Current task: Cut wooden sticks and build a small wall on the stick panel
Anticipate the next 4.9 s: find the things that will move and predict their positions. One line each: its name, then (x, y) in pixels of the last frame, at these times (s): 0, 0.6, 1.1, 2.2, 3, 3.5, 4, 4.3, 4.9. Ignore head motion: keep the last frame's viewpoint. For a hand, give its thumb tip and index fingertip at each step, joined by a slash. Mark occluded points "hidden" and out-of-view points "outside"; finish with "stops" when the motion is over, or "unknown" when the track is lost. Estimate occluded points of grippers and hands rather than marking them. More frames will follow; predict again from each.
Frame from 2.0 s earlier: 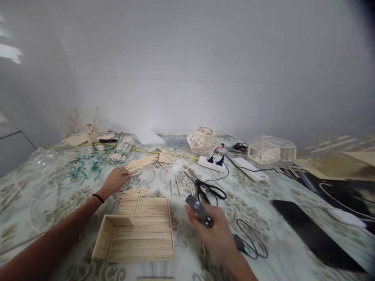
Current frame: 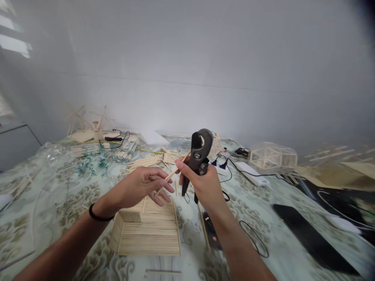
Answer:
black hand cutter: (197, 158) (204, 157) (189, 176) (179, 168) (163, 180) (196, 163) (205, 159) (187, 163) (195, 160)
thin wooden stick: (178, 168) (179, 163) (186, 156) (165, 177) (159, 178) (166, 177) (173, 176) (168, 171) (169, 171)
left hand: (171, 181)/(172, 186) (172, 179)/(172, 190) (166, 185)/(167, 197) (154, 180)/(154, 185) (152, 192)/(165, 162) (154, 190)/(165, 169) (157, 177)/(154, 166) (163, 183)/(162, 188) (166, 180)/(163, 193)
right hand: (178, 160)/(178, 165) (184, 158)/(179, 163) (183, 172)/(181, 166) (181, 173)/(182, 174) (167, 185)/(166, 182) (173, 168)/(174, 170) (178, 161)/(180, 167) (164, 170)/(165, 175) (169, 168)/(169, 171)

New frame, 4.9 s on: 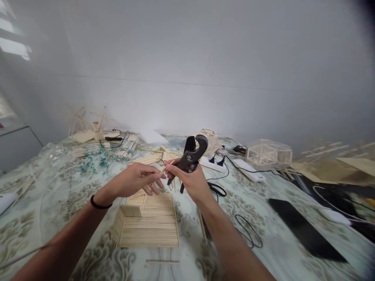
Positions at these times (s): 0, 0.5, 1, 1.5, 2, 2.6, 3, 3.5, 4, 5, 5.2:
black hand cutter: (190, 157) (187, 160) (187, 161) (176, 179) (172, 179) (188, 155) (188, 155) (190, 153) (186, 155) (192, 158) (191, 158)
thin wooden stick: (166, 167) (165, 170) (166, 171) (165, 184) (162, 185) hidden hidden hidden hidden hidden hidden
thin wooden stick: hidden hidden hidden hidden hidden hidden hidden hidden (142, 162) (174, 156) (173, 159)
left hand: (164, 175)/(162, 188) (165, 174)/(163, 187) (166, 176)/(164, 188) (162, 189)/(161, 200) (162, 191)/(158, 203) (139, 187)/(137, 189) (134, 168)/(132, 167) (136, 173)/(135, 169) (133, 171)/(132, 170) (157, 171)/(156, 174) (161, 176)/(161, 180)
right hand: (166, 164)/(167, 167) (163, 166)/(166, 172) (162, 169)/(166, 173) (174, 168)/(171, 165) (172, 174)/(172, 175) (180, 159)/(190, 172) (178, 159)/(189, 172) (180, 158)/(190, 172) (176, 161)/(180, 171) (166, 163)/(169, 166) (166, 163)/(169, 166)

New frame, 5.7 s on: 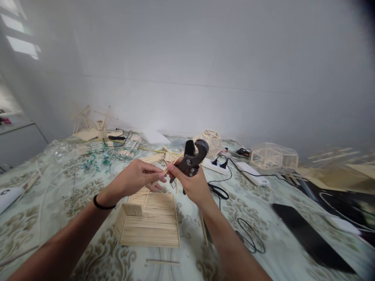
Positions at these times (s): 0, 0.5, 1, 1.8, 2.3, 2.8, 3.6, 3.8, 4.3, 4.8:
black hand cutter: (192, 159) (176, 177) (174, 172) (159, 180) (193, 159) (199, 155) (192, 156) (191, 156) (195, 159) (179, 179)
thin wooden stick: (175, 162) (188, 168) (182, 163) (157, 181) (167, 161) (176, 168) (173, 167) (173, 168) (169, 167) (167, 186)
left hand: (166, 176)/(165, 181) (164, 186)/(165, 190) (160, 183)/(161, 189) (157, 196)/(171, 170) (159, 197)/(169, 185) (156, 181)/(164, 157) (166, 177)/(164, 186) (169, 175)/(168, 185) (170, 176)/(167, 187) (169, 191)/(167, 202)
right hand: (170, 164)/(171, 169) (179, 172)/(174, 164) (177, 172)/(176, 172) (164, 184)/(160, 178) (173, 162)/(170, 166) (175, 161)/(178, 167) (169, 165)/(171, 171) (169, 165)/(172, 173) (174, 165)/(177, 168) (173, 169)/(174, 168)

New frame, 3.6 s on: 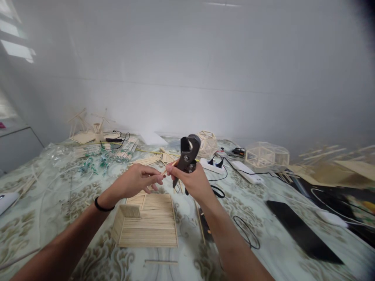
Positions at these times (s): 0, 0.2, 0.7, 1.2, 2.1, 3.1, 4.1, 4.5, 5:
black hand cutter: (187, 157) (187, 157) (190, 159) (175, 179) (187, 156) (193, 153) (215, 153) (202, 152) (192, 156)
thin wooden stick: (170, 168) (170, 169) (166, 169) (164, 187) hidden hidden hidden hidden hidden
thin wooden stick: hidden hidden hidden hidden hidden hidden (180, 165) (175, 157) (167, 162)
left hand: (163, 178)/(162, 187) (165, 176)/(165, 186) (166, 177)/(164, 188) (165, 191)/(164, 202) (137, 178)/(134, 181) (133, 172)/(132, 168) (162, 184)/(161, 184) (160, 177)/(162, 178) (154, 163)/(153, 168)
right hand: (166, 166)/(168, 172) (165, 166)/(168, 174) (171, 166)/(173, 169) (170, 170)/(171, 169) (182, 160)/(184, 170) (185, 156)/(192, 169) (189, 154)/(190, 157) (182, 156)/(187, 152) (174, 163)/(175, 164)

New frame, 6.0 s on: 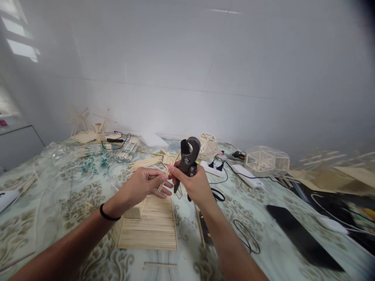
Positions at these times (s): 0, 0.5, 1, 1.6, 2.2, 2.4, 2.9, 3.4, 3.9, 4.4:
black hand cutter: (187, 159) (186, 159) (195, 157) (179, 182) (173, 172) (169, 174) (161, 184) (191, 160) (182, 161) (187, 161)
thin wooden stick: (173, 165) (172, 161) (172, 160) (191, 170) (170, 171) (166, 172) (156, 185) (169, 163) (168, 170) (171, 172)
left hand: (170, 176)/(172, 184) (175, 180)/(175, 189) (172, 178)/(171, 186) (169, 198)/(167, 207) (142, 181)/(144, 183) (149, 173)/(151, 172) (157, 199)/(170, 170) (161, 199)/(171, 184) (163, 187)/(162, 188) (170, 182)/(165, 194)
right hand: (169, 165)/(172, 170) (168, 166)/(171, 172) (178, 163)/(178, 169) (176, 175)/(175, 173) (175, 176)/(177, 178) (170, 179)/(173, 182) (161, 187)/(162, 190) (174, 162)/(172, 167) (165, 169)/(168, 174) (168, 168)/(169, 174)

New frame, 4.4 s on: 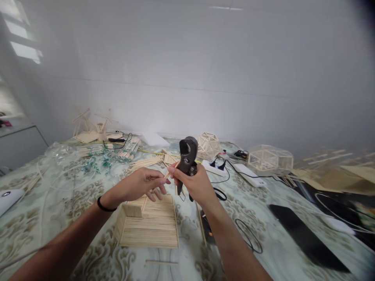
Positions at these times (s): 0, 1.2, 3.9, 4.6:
black hand cutter: (187, 159) (181, 178) hidden hidden
thin wooden stick: (172, 171) (167, 186) hidden hidden
left hand: (170, 181)/(165, 192) (165, 196)/(164, 206) (135, 171)/(133, 172) (129, 170)/(126, 173)
right hand: (168, 167)/(170, 173) (182, 171)/(176, 168) unknown

